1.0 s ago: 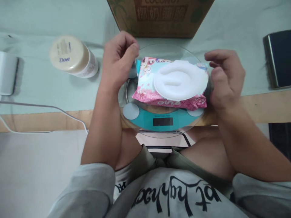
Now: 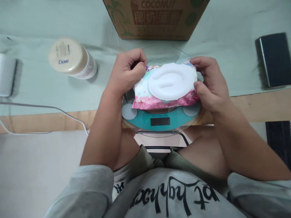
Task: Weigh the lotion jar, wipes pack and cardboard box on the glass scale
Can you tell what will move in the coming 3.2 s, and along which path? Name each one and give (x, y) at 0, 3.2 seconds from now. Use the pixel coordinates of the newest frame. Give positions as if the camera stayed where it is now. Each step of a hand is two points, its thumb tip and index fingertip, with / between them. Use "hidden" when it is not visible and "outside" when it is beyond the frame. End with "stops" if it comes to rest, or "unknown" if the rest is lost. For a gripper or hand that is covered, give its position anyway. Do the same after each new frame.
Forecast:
pink wipes pack with white lid: (166, 86) (251, 59)
Dove lotion jar: (72, 59) (128, 56)
left hand: (140, 67)/(140, 70) (132, 92)/(87, 8)
right hand: (193, 86)/(188, 63) (176, 101)/(177, 79)

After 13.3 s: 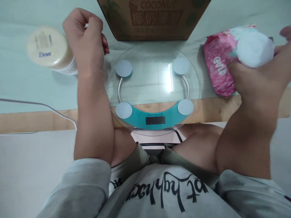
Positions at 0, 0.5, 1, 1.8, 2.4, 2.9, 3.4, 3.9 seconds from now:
pink wipes pack with white lid: (236, 58) (193, 72) (161, 82) (157, 82) (174, 79) (234, 71) stops
Dove lotion jar: (51, 51) (51, 51) (51, 51) (51, 51) (51, 51) (51, 51) (57, 48) (78, 41)
left hand: (95, 25)/(97, 24) (93, 28)/(96, 27) (124, 43)/(107, 68) (140, 53)/(120, 74) (134, 63)/(115, 69) (134, 50)/(114, 67) (82, 62)/(45, 41) (104, 76)/(50, 24)

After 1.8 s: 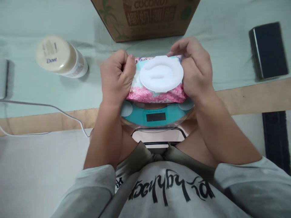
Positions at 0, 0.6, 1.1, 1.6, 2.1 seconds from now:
pink wipes pack with white lid: (156, 79) (170, 74) (232, 60) stops
Dove lotion jar: (61, 58) (61, 58) (61, 58) (62, 55) (79, 45)
left hand: (137, 51)/(119, 73) (130, 60)/(115, 69) (131, 49)/(113, 67) (85, 65)/(52, 48) (104, 76)/(54, 32)
right hand: (180, 61)/(172, 53) (176, 89)/(189, 33) (222, 71)/(253, 31) (171, 101)/(167, 95) (184, 86)/(180, 79)

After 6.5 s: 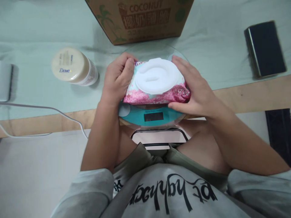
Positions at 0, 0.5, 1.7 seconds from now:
pink wipes pack with white lid: (156, 82) (154, 82) (246, 51)
left hand: (133, 62)/(136, 67) (127, 58)/(130, 67) (122, 54)/(126, 65)
right hand: (165, 107)/(169, 62) (164, 103)/(164, 57) (225, 73)/(278, 38)

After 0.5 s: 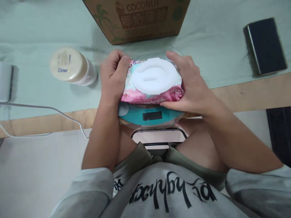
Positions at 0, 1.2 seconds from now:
pink wipes pack with white lid: (152, 81) (245, 49)
left hand: (125, 57)/(128, 66) (120, 53)/(124, 64)
right hand: (162, 102)/(162, 55) (225, 71)/(279, 34)

